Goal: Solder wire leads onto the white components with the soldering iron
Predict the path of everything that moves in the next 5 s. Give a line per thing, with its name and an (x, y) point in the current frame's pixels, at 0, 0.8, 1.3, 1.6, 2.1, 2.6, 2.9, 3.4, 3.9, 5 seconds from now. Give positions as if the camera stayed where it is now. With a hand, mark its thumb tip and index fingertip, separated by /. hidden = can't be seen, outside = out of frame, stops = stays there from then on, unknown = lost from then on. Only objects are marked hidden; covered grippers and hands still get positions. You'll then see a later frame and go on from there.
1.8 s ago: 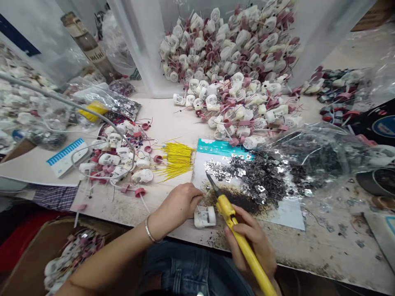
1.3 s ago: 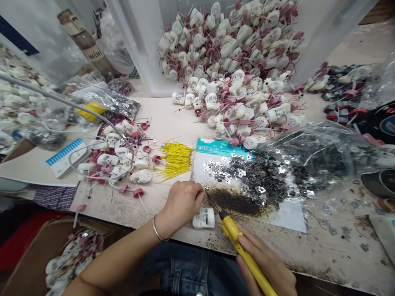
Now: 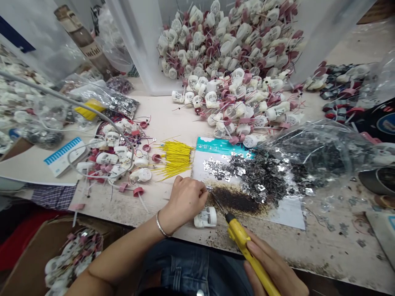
yellow soldering iron: (246, 247) (254, 241) (253, 233) (264, 235) (288, 243) (274, 255) (267, 250) (268, 252) (276, 245) (254, 223)
white component with pink cap: (206, 217) (206, 217) (221, 224) (222, 224) (222, 224) (222, 224) (222, 224) (222, 224) (222, 224) (227, 212)
yellow wire lead: hidden hidden hidden hidden hidden (226, 190) (229, 190) (230, 190) (227, 190) (214, 211)
left hand: (205, 192)/(203, 199) (205, 191)/(203, 199) (209, 186)/(208, 190) (197, 155)/(197, 157) (241, 183)/(235, 189) (221, 190)/(222, 196) (226, 189)/(224, 193) (225, 188)/(223, 194) (221, 194)/(220, 197) (206, 225)/(217, 223)
right hand: (251, 258)/(247, 246) (249, 251)/(251, 245) (234, 228)/(239, 237) (252, 234)/(254, 245) (271, 240)/(282, 250) (277, 266)/(281, 255) (268, 259)/(272, 249) (268, 260)/(270, 247) (263, 249)/(269, 247) (236, 212)/(242, 222)

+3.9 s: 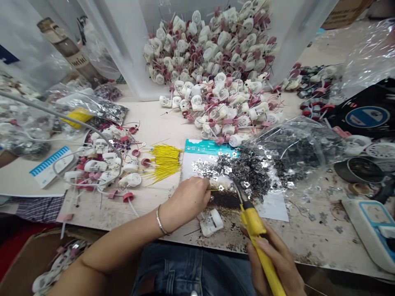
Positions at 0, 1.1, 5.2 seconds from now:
yellow soldering iron: (259, 238) (238, 219) hidden
white component with pink cap: (211, 223) (214, 211) hidden
yellow wire lead: (214, 189) (200, 210) hidden
left hand: (208, 194)/(208, 196) (193, 225)/(203, 222) (190, 181)/(190, 176)
right hand: (248, 244)/(252, 240) (222, 210)/(227, 219) unknown

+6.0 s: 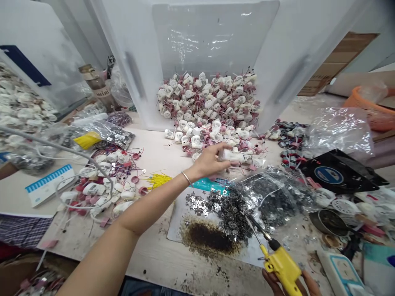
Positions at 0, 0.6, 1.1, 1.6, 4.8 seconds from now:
yellow soldering iron: hidden (264, 283) (194, 251) (216, 272) (214, 284)
white component with pink cap: (226, 155) (179, 256) (181, 242) (193, 258) (198, 262)
left hand: (228, 164)/(232, 152) (185, 257)/(180, 249) (160, 268)/(161, 266) (185, 264)/(185, 264) (183, 230)/(184, 230)

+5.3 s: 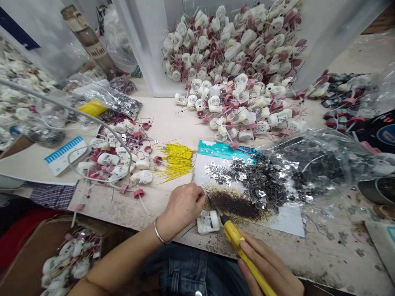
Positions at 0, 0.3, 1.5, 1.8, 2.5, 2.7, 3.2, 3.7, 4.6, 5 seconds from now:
yellow soldering iron: (241, 248) (247, 244) (253, 213) (236, 208) (255, 248) (263, 264) (271, 266) (256, 238) (254, 229) (259, 227)
white component with pink cap: (208, 223) (208, 223) (208, 223) (208, 223) (208, 223) (208, 223) (208, 223) (213, 222) (222, 220) (221, 219)
yellow wire lead: hidden hidden hidden (211, 180) (228, 199) (227, 199) (228, 198) (238, 215) (227, 200) (230, 205)
left hand: (201, 196)/(202, 202) (201, 196)/(201, 201) (190, 168)/(191, 170) (204, 180)/(209, 182) (223, 200)/(222, 203) (223, 199)/(221, 203) (223, 199)/(221, 204) (237, 218)/(238, 221) (221, 202)/(221, 200) (224, 203)/(225, 206)
right hand: (245, 258)/(240, 244) (243, 253)/(245, 244) (249, 213)/(242, 207) (235, 210)/(228, 202) unknown

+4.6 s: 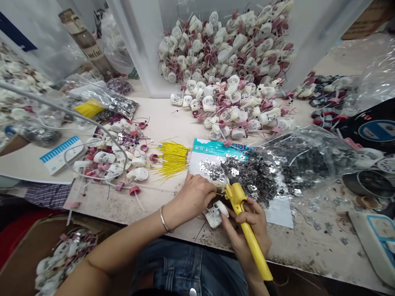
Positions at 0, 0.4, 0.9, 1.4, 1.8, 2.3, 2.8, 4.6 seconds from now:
yellow soldering iron: (244, 220) (249, 218) (248, 223) (234, 220) (239, 213) (238, 211) (230, 217) (239, 227)
white component with pink cap: (216, 214) (215, 214) (214, 220) (214, 214) (215, 202) (215, 201) (208, 206) (207, 201)
yellow wire lead: (220, 195) (223, 199) (213, 200) (200, 203) hidden hidden hidden hidden
left hand: (215, 197)/(215, 195) (217, 198)/(218, 200) (231, 212)/(227, 209) (202, 212)/(208, 200) (202, 221)/(208, 218) (200, 219)/(207, 218) (203, 209)/(209, 212) (195, 204)/(197, 211)
right hand: (225, 213)/(234, 222) (234, 214)/(241, 221) (227, 213)/(236, 225) (221, 217)/(226, 221) (223, 202)/(229, 208) (222, 200)/(228, 205) (214, 208)/(219, 216) (226, 228)/(230, 236)

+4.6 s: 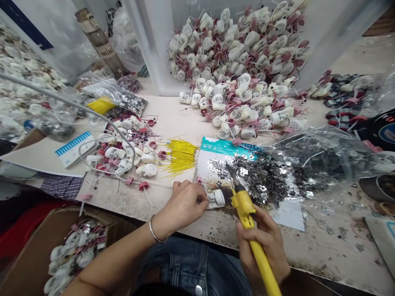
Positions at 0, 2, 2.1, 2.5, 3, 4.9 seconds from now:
yellow soldering iron: (250, 226) hidden hidden (256, 203) (252, 216) (265, 236)
white component with pink cap: hidden (222, 121) (216, 121) (227, 201) (221, 203) (221, 203)
left hand: (203, 202)/(205, 209) (221, 132)/(223, 126) (215, 131)/(218, 127) (218, 224)/(215, 222) (193, 210)/(193, 208) (218, 216)/(215, 205)

